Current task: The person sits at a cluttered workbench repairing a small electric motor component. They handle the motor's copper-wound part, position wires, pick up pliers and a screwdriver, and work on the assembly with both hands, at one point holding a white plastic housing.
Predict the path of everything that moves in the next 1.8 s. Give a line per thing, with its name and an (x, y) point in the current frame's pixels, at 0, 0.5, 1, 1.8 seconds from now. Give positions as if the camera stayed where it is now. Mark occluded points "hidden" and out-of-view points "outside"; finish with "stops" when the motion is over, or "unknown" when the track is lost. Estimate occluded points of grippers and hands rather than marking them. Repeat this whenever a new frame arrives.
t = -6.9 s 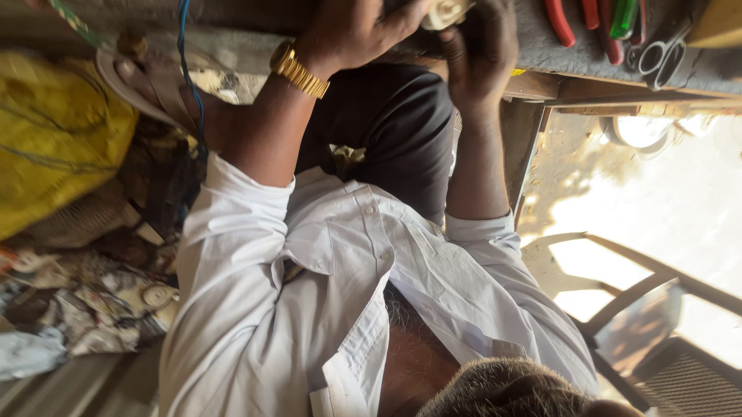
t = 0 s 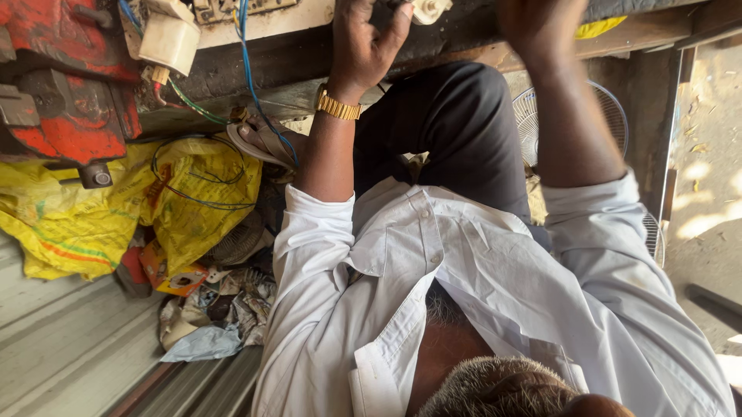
green-handled screwdriver: hidden hidden outside (534, 1)

